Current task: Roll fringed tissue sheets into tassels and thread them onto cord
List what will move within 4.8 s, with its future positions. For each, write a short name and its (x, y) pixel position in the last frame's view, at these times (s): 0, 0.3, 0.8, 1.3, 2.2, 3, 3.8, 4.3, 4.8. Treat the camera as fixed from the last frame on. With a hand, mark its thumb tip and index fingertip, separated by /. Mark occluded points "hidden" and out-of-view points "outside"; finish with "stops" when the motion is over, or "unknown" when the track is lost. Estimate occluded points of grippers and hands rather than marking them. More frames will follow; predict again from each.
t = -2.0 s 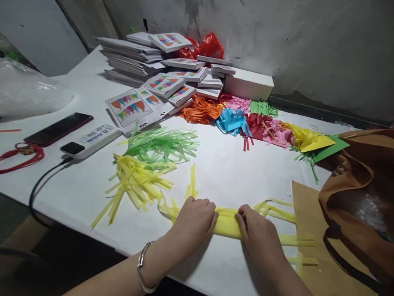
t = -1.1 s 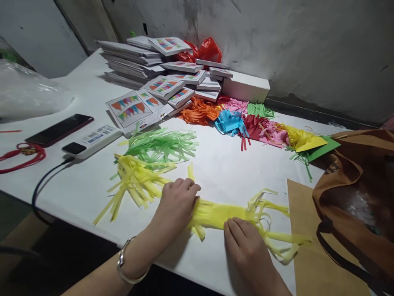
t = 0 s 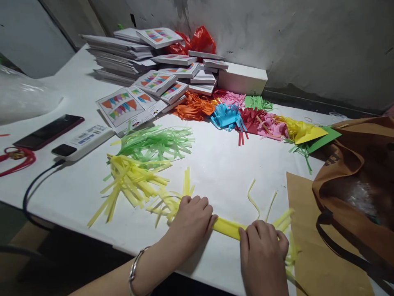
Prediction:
yellow fringed tissue sheet: (228, 228) (227, 228) (222, 227) (227, 233) (219, 230) (228, 230) (228, 228) (228, 228) (239, 258)
left hand: (212, 212)/(208, 222) (212, 211)/(209, 221) (214, 225)/(214, 234) (210, 223)/(209, 232) (213, 226)/(213, 233) (213, 218)/(213, 227) (220, 225)/(215, 233) (221, 223)/(213, 233) (247, 267)/(238, 275)
right hand: (246, 229)/(244, 237) (241, 230)/(238, 225) (227, 236)/(221, 235) (249, 237)/(243, 240) (227, 232)/(221, 237) (244, 233)/(239, 239) (239, 236)/(231, 235) (233, 229)/(232, 239) (253, 264)/(242, 251)

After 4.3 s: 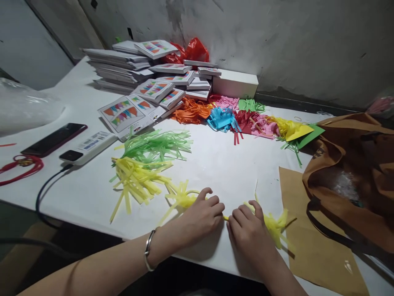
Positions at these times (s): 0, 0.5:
yellow fringed tissue sheet: (226, 218) (235, 237)
left hand: (220, 215)/(213, 224) (241, 241)/(235, 252)
right hand: (231, 218)/(230, 228) (248, 241)/(237, 231)

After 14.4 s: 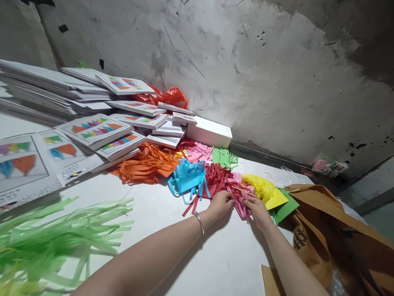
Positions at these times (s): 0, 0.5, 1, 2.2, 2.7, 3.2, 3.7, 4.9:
left hand: (238, 200)/(235, 198) (239, 201)/(236, 199) (238, 201)/(236, 199) (240, 211)/(249, 207) (240, 198)/(241, 193) (240, 198)/(242, 194) (240, 200)/(242, 195) (238, 213)/(241, 213)

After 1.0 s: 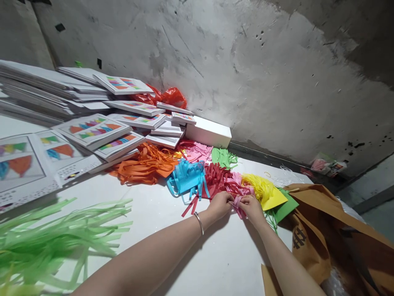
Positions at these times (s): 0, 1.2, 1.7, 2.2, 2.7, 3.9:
left hand: (238, 201)/(236, 198) (240, 211)/(248, 207) (239, 198)/(240, 193) (240, 198)/(241, 194) (239, 200)/(241, 194) (238, 213)/(240, 213)
right hand: (236, 198)/(238, 195) (241, 198)/(242, 194) (238, 199)/(240, 196) (238, 198)/(240, 196) (240, 199)/(241, 196) (244, 198)/(245, 196)

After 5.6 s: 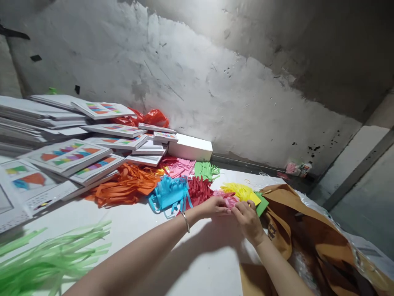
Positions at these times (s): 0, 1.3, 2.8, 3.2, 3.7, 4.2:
pink fringed tissue sheet: (230, 203) hidden outside outside outside outside
stack of pink fringed tissue sheets: (225, 197) (242, 195) (229, 215) stops
left hand: (230, 212)/(229, 211) (254, 199)/(251, 188) outside unknown

